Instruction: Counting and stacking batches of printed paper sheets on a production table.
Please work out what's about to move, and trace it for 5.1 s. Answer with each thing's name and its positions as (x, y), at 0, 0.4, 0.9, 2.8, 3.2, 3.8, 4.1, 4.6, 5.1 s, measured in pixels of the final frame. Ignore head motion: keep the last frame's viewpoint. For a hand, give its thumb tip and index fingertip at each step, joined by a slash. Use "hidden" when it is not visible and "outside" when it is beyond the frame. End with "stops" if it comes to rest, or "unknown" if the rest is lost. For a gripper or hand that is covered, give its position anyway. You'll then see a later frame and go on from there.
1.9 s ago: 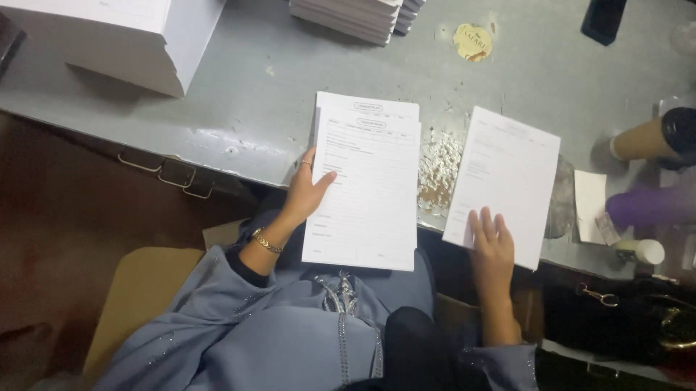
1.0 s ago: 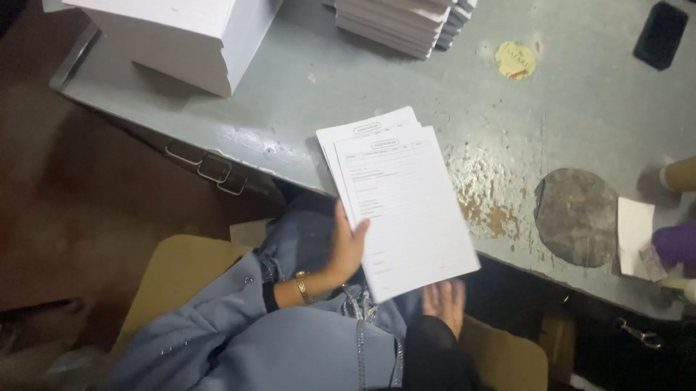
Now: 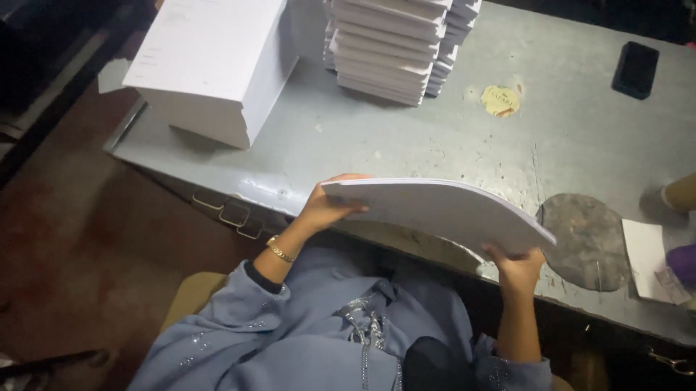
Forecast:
batch of printed forms: (437, 212) (439, 205) (434, 205) (580, 216) stops
batch of printed forms: hidden hidden hidden (207, 19) (216, 29) (380, 219) (398, 228) (416, 233) (425, 205)
left hand: (373, 208)/(365, 190) (383, 205)/(371, 184) (386, 196)/(366, 179) (232, 74)/(238, 58) (227, 79)/(246, 64) (390, 295)/(408, 269) (362, 233)/(364, 220) (347, 203)/(344, 198) (361, 203)/(355, 169)
right hand: (480, 246)/(507, 227) (468, 224)/(499, 211) (472, 234)/(477, 229) (553, 277)/(522, 273) (474, 268)/(455, 258) (410, 284)/(404, 262) (434, 281)/(445, 271) (499, 253)/(498, 228) (456, 230)/(493, 218)

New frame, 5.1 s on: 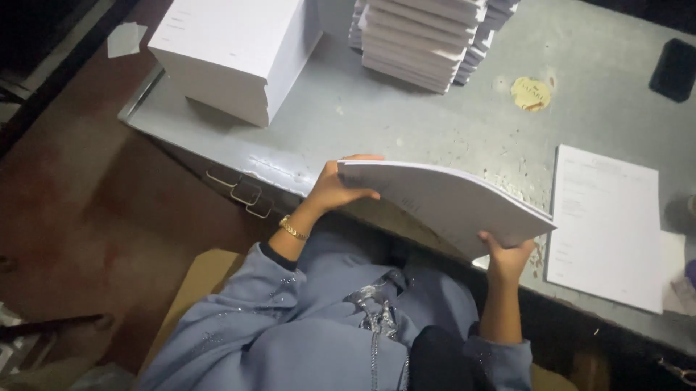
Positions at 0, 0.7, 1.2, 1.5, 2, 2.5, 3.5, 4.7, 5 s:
batch of printed forms: (446, 204) (437, 201) (447, 180) (437, 191) (398, 231) (407, 230) (404, 231) (438, 193) (435, 184)
left hand: (382, 198)/(378, 162) (380, 182)/(363, 181) (385, 183)/(368, 180) (347, 167)/(389, 178) (352, 233)/(360, 226) (360, 228)/(364, 228) (367, 228)/(360, 218) (395, 182)/(389, 155) (446, 186)/(448, 179)
right hand: (474, 230)/(512, 221) (466, 230)/(489, 213) (478, 223)/(490, 215) (441, 236)/(445, 229) (441, 268)/(437, 264) (444, 260)/(439, 265) (431, 264)/(436, 264) (451, 228)/(461, 224) (473, 210)/(457, 204)

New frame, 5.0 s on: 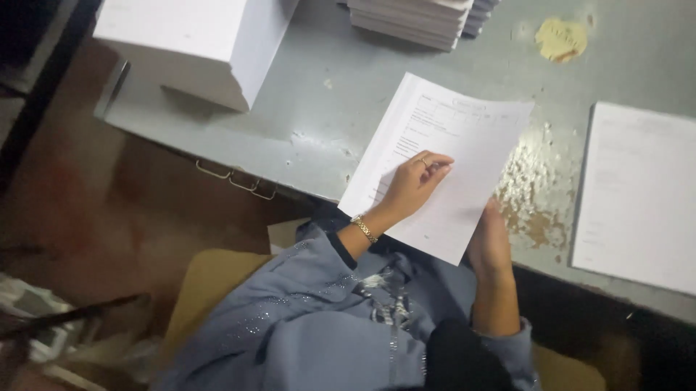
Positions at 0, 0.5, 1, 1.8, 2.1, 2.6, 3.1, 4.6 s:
batch of printed forms: (437, 166) (448, 153) (461, 150) (459, 144) stops
left hand: (450, 169)/(452, 160) (412, 158)/(443, 155) (438, 177)/(448, 158) (432, 166)/(441, 138) (427, 166)/(442, 147) (438, 169)/(446, 145) (427, 176)/(443, 162) (431, 173)/(446, 156)
right hand: (482, 195)/(464, 186) (412, 203)/(460, 165) (420, 208)/(470, 171) (420, 211)/(472, 176) (415, 203)/(469, 167) stops

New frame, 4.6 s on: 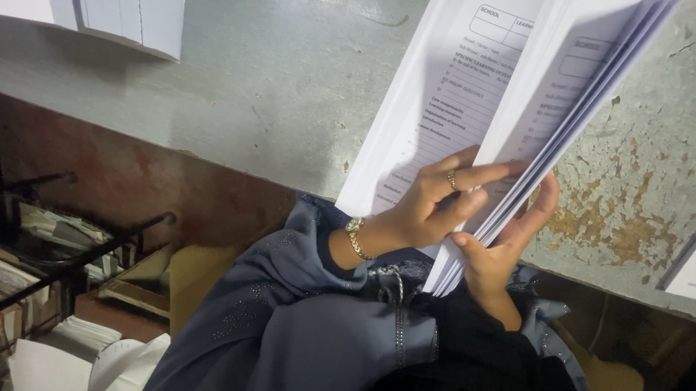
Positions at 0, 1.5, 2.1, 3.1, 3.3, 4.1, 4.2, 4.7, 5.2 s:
batch of printed forms: (533, 141) (531, 139) (531, 136) (539, 136) (536, 136) (542, 163) (539, 170) (490, 257) outside
left hand: (482, 197)/(514, 168) (502, 208)/(524, 162) (497, 206)/(516, 161) (499, 197)/(519, 154) (495, 196)/(522, 164) (492, 189)/(500, 177) (491, 188)/(495, 176) (441, 251)/(407, 198) (334, 290)/(341, 272)
right hand: (453, 231)/(555, 176) (454, 234)/(551, 180) (446, 236)/(545, 173) (453, 246)/(551, 171) (453, 246)/(550, 170) (519, 218)/(619, 194) (509, 241)/(599, 216) (500, 287)/(537, 241) outside/(604, 384)

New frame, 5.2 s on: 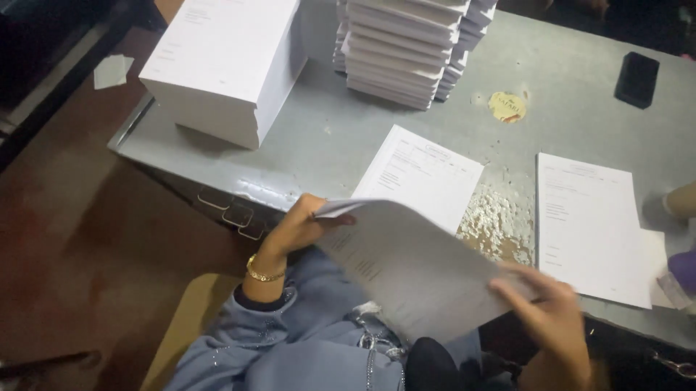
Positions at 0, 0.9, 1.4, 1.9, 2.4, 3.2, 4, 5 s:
batch of printed forms: (419, 266) (456, 207) (590, 231) (484, 181) stops
batch of printed forms: (413, 185) (413, 185) (413, 185) (408, 199) (403, 186) (408, 165) stops
left hand: (353, 223)/(357, 213) (377, 189)/(364, 184) (412, 175)/(420, 165) (407, 184)/(415, 179) (417, 185)/(421, 174) (413, 188)/(420, 174) (410, 185)/(417, 165) (411, 181)/(419, 165)
right hand: (495, 287)/(500, 263) (497, 257)/(498, 243) (565, 274)/(580, 271) (431, 263)/(418, 266) (426, 192)/(437, 171) (408, 220)/(432, 199) stops

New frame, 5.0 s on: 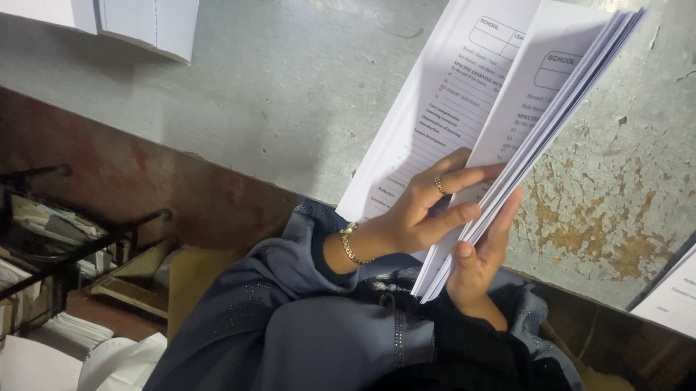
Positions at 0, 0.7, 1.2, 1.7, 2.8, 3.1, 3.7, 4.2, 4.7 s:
left hand: (482, 210)/(510, 166) (482, 211)/(505, 172) (484, 212)/(508, 167) (472, 200)/(493, 170) (495, 215)/(515, 169) (489, 209)/(511, 164) (491, 212)/(508, 172) (477, 200)/(508, 172) (494, 209)/(514, 170)

